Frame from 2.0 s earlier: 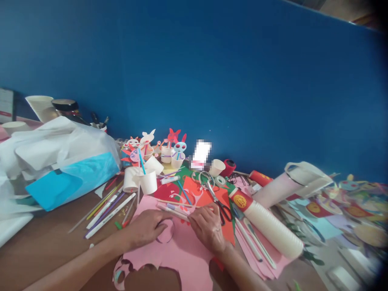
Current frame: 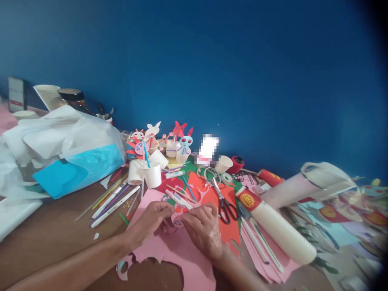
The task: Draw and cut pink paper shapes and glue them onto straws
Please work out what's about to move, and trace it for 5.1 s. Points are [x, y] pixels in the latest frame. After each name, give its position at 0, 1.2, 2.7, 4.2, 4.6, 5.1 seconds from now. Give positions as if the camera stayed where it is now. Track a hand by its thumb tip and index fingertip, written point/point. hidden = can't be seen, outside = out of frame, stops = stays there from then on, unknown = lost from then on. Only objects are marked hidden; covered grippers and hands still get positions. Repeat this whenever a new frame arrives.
small pink paper circle with drawn face: [176, 219] [180, 218] [170, 190] [168, 187] stops
left hand: [177, 207]/[174, 219] [180, 213]/[176, 225] [168, 187]/[170, 187] [160, 201]/[158, 205] [152, 214]/[145, 219] [166, 203]/[157, 214]
right hand: [185, 219]/[182, 218] [190, 212]/[189, 223] [186, 209]/[184, 211] [183, 203]/[183, 205] [170, 194]/[173, 192] [169, 189]/[172, 190]

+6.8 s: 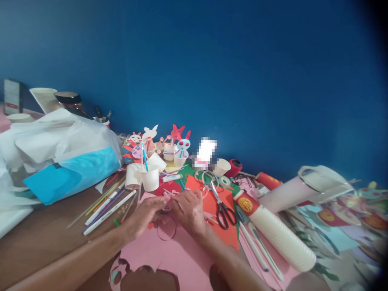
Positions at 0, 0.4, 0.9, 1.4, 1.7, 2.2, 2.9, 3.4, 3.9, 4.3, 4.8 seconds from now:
white glue stick: [171, 178] [171, 178] [171, 178] [171, 178] [171, 178] [171, 178] [171, 178] [171, 178] [170, 178] [177, 180] [176, 196]
left hand: [171, 199]/[172, 206] [172, 200]/[175, 207] [170, 198]/[172, 201] [169, 199]/[172, 202] [172, 203]/[175, 198] [171, 201]/[170, 203] [167, 198]/[166, 201] [163, 197]/[163, 198] [165, 198]/[164, 202] [161, 190]/[161, 192] unknown
right hand: [175, 199]/[173, 202] [179, 198]/[176, 202] [185, 189]/[183, 195] [180, 203]/[174, 203] [176, 204]/[173, 205] [174, 202]/[170, 206] [188, 190]/[184, 196] [194, 187]/[190, 191] [177, 179]/[174, 178] [179, 183]/[177, 180] [183, 198]/[174, 195]

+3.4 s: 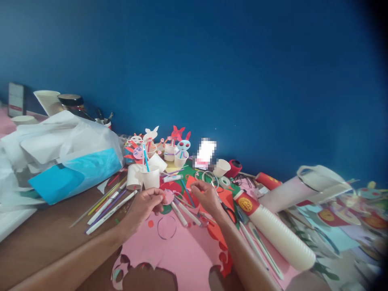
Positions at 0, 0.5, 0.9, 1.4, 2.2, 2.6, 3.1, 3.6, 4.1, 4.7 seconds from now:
white glue stick: [172, 178] [171, 179] [177, 180] [176, 195] [180, 193] [182, 206] [173, 192] [177, 197] [165, 187] [166, 189]
translucent glue stick cap: hidden hidden hidden [178, 183] [191, 182] [197, 182] [199, 186] hidden hidden hidden
right hand: [194, 187]/[191, 191] [178, 180]/[174, 178] [180, 183]/[178, 180] [184, 198]/[175, 195] [180, 196]/[179, 195] [196, 184]/[192, 183] [199, 185]/[197, 183] [184, 192]/[184, 196] [172, 202]/[177, 199] [172, 205]/[168, 200]

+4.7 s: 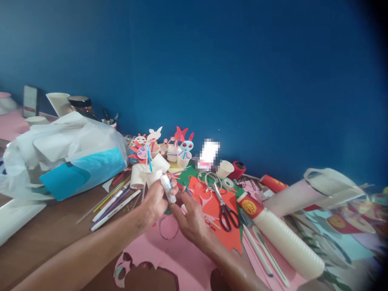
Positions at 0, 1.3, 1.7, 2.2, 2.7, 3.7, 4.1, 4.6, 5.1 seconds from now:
right hand: [174, 205]/[171, 199] [176, 199]/[171, 211] [168, 205]/[170, 200] [175, 199]/[171, 208] [176, 198]/[172, 210] [177, 196]/[172, 212] [178, 195]/[171, 214] [179, 194]/[172, 218] [174, 199]/[171, 208]

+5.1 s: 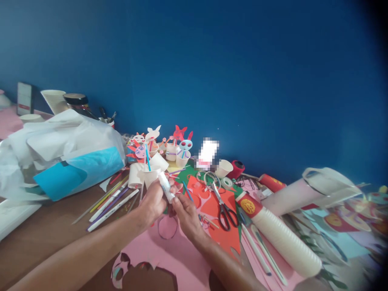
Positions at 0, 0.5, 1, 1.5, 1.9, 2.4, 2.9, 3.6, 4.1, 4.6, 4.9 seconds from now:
small pink paper circle with drawn face: hidden hidden [174, 174] [177, 180] [178, 182] [179, 182] [179, 182] [181, 183] stops
white glue stick: [166, 187] [170, 186] [214, 180] [197, 189] [195, 189] [195, 189] [195, 190] [196, 189] [194, 190] [197, 189] [198, 188]
left hand: [174, 179]/[166, 182] [173, 179]/[170, 179] [179, 179]/[179, 179] [182, 182]/[183, 182] [182, 187]/[186, 181] [183, 189]/[189, 181] [184, 188]/[189, 182] [186, 190]/[189, 183] [184, 190]/[188, 184] [184, 190]/[189, 182] [186, 190]/[191, 183]
right hand: [173, 199]/[170, 207] [175, 197]/[171, 197] [223, 179]/[219, 177] [195, 193]/[193, 184] [193, 194]/[191, 185] [194, 194]/[190, 185] [193, 194]/[189, 185] [195, 194]/[191, 184] [192, 196]/[189, 186] [196, 193]/[191, 184] [197, 193]/[192, 184]

